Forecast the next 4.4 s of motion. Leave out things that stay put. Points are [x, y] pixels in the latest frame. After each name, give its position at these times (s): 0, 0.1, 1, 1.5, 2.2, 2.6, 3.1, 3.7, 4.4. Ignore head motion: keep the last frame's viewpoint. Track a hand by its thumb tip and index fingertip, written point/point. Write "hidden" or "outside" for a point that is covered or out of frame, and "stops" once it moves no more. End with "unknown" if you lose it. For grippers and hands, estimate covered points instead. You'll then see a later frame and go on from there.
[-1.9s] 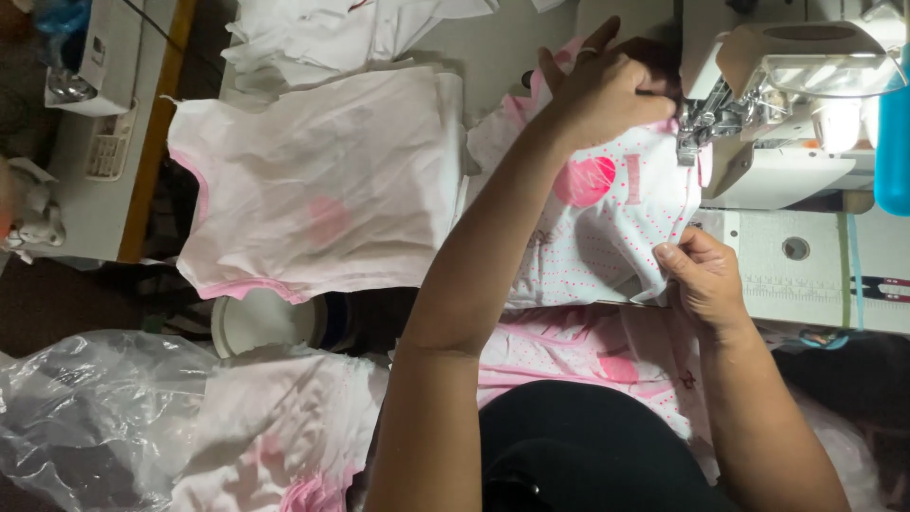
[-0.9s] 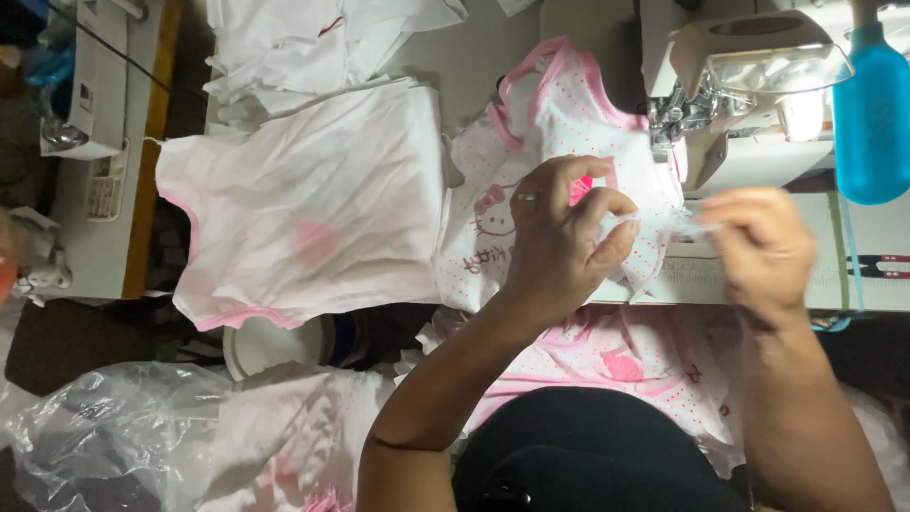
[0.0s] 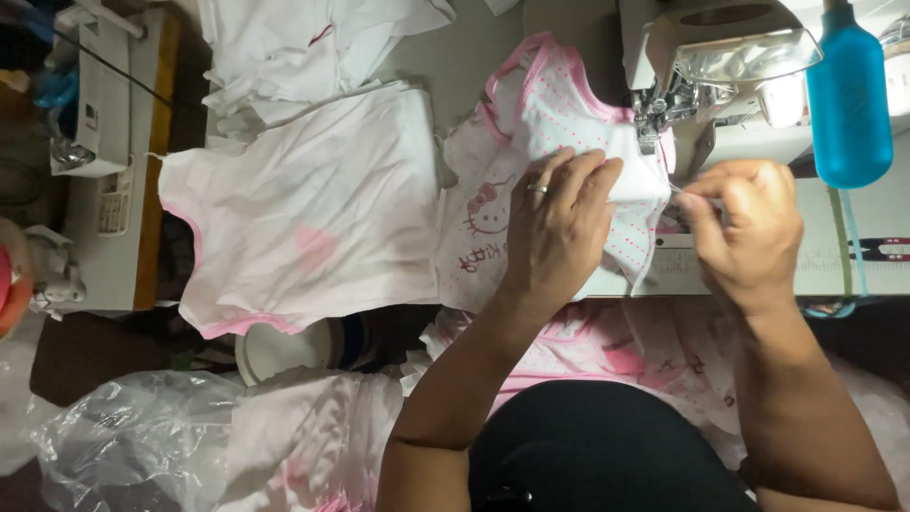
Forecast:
white Hello Kitty tank top with pink trim: [533, 185] [534, 181] [546, 200] [550, 202] [547, 119] [542, 211] [724, 378] [278, 209] [287, 220]
left hand: [594, 187]/[617, 164] [592, 188]/[615, 165] [607, 293]/[591, 291] [664, 357]/[682, 352] [568, 80]/[575, 39] [520, 195]/[501, 176] [609, 327]/[619, 300] [171, 305]/[159, 283] [536, 342]/[540, 327]
right hand: [681, 189]/[695, 200] [759, 178]/[756, 192] [634, 279]/[660, 284] [684, 357]/[664, 317] [634, 205]/[626, 188] [610, 293]/[629, 189] [825, 426]/[828, 440] [444, 232]/[423, 241] [619, 375]/[623, 365]

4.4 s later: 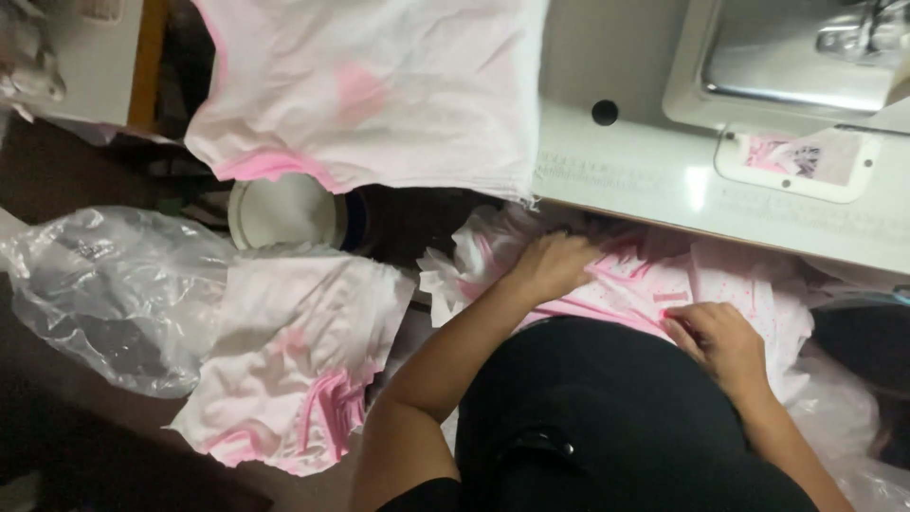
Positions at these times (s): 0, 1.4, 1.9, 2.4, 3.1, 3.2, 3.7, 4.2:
white Hello Kitty tank top with pink trim: [619, 292] [567, 314] [611, 218] [669, 216] [618, 188] [623, 145] [604, 152] [590, 144]
left hand: [588, 275]/[594, 261] [533, 177]/[513, 198] [616, 153]/[599, 161] outside/[642, 14] [583, 180]/[562, 172] [652, 188]/[638, 156] [687, 188]/[674, 183] [707, 157]/[710, 170]
right hand: [665, 326]/[671, 318] [672, 289]/[679, 278] [656, 307]/[669, 253] [766, 254]/[752, 253] [716, 213]/[735, 201] [712, 213]/[737, 214] [751, 220]/[782, 233] [783, 223]/[778, 226]

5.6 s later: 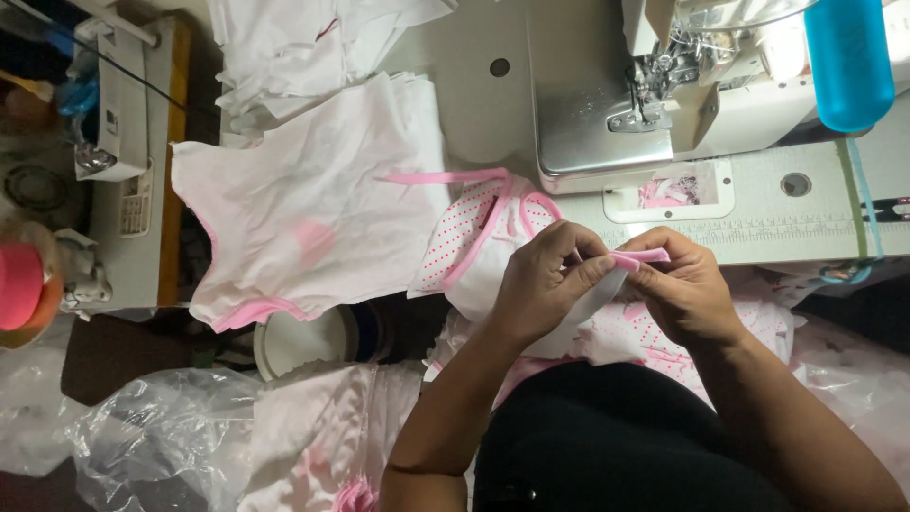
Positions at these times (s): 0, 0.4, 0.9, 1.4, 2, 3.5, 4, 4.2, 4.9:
white Hello Kitty tank top with pink trim: [498, 249] [489, 251] [478, 246] [498, 259] [489, 254] [425, 205] [482, 196] [482, 189] [474, 180]
left hand: [610, 260]/[602, 256] [600, 267]/[600, 259] [566, 266]/[560, 262] [558, 264]/[554, 261] [556, 287]/[548, 281] [607, 125]/[591, 120] [640, 154]/[634, 152] [648, 121]/[629, 127] [607, 71]/outside
right hand: [623, 267]/[623, 257] [608, 277]/[607, 267] [619, 252]/[629, 255] [569, 309]/[582, 303] [589, 313]/[608, 303] [583, 204]/[575, 184] [640, 212]/[633, 193] [650, 186]/[645, 167] [621, 189]/[639, 154]

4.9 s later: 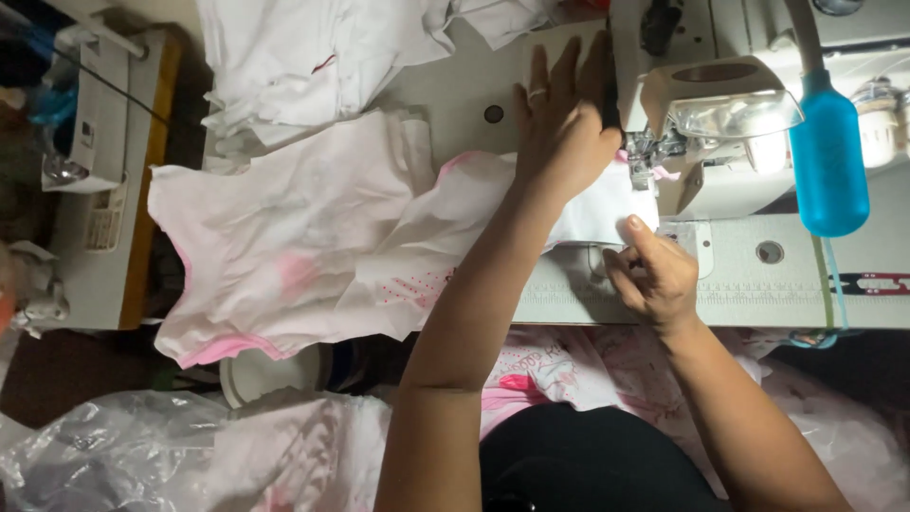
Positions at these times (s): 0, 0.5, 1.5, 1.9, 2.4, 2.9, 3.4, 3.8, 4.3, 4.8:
white Hello Kitty tank top with pink trim: [469, 228] [472, 220] [464, 235] [471, 233] [470, 228] [533, 305] [685, 346] [554, 374] [521, 388] [581, 273]
left hand: [605, 132]/[597, 38] [612, 132]/[618, 57] [579, 186]/[604, 166] [589, 186]/[624, 171] [581, 134]/[604, 119] [632, 300]/[627, 292] [673, 375]/[662, 327] [559, 382]/[531, 395] [492, 399]/[455, 295] [565, 185]/[585, 151]
right hand: [614, 247]/[634, 219] [611, 248]/[630, 224] [614, 184]/[641, 199] [678, 185]/[690, 208] [667, 261]/[639, 222] [678, 295]/[696, 255] [758, 350]/[756, 329] [622, 397]/[638, 336] [580, 382]/[589, 368] [648, 250]/[637, 257]

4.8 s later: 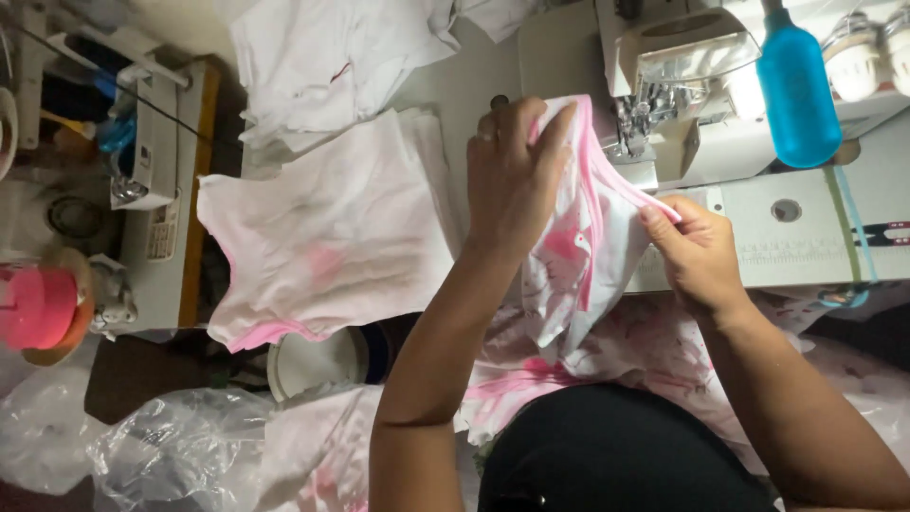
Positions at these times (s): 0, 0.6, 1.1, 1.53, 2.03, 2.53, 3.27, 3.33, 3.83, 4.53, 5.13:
white Hello Kitty tank top with pink trim: [583, 235] [577, 265] [559, 287] [561, 304] [506, 285] [553, 231] [556, 243] [558, 243] [558, 236] [563, 212] [556, 214]
left hand: [561, 152]/[573, 114] [614, 240]/[606, 223] [626, 251]/[618, 254] [628, 252]/[611, 255] [480, 200]/[465, 203] [609, 157]/[591, 157] [635, 183]/[636, 159] [635, 184]/[635, 161] [638, 176]/[628, 179] [609, 114]/[593, 111] [605, 93]/[615, 70]
right hand: [648, 207]/[639, 217] [645, 218]/[636, 214] [632, 272]/[635, 262] [635, 260]/[646, 287] [599, 293]/[601, 286] [634, 282]/[652, 221] [623, 247]/[627, 250] [626, 245]/[626, 253] [648, 248]/[644, 268] [641, 228]/[641, 231] [631, 236]/[627, 232]

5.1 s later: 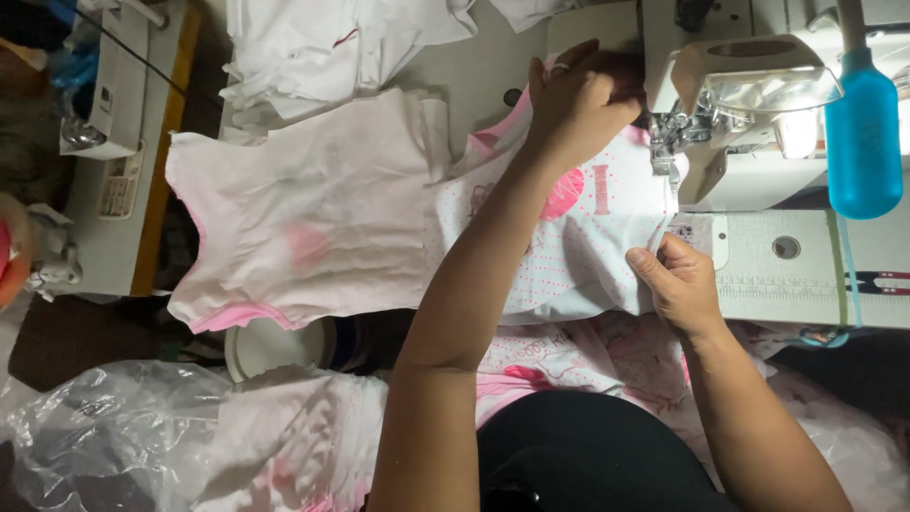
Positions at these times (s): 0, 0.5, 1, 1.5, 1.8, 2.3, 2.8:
white Hello Kitty tank top with pink trim: [562, 220] [554, 220] [540, 207] [552, 208] stops
left hand: [633, 102]/[646, 80] [635, 133]/[634, 125] [640, 224]/[629, 222] [661, 278]/[653, 257] [652, 293]/[617, 254] [581, 281]/[565, 274] [636, 303]/[639, 274]
right hand: [635, 253]/[630, 248] [627, 254]/[622, 242] [654, 211]/[643, 202] [815, 231]/[814, 222] [639, 294]/[641, 294] [641, 326]/[667, 282] [642, 344]/[640, 328]

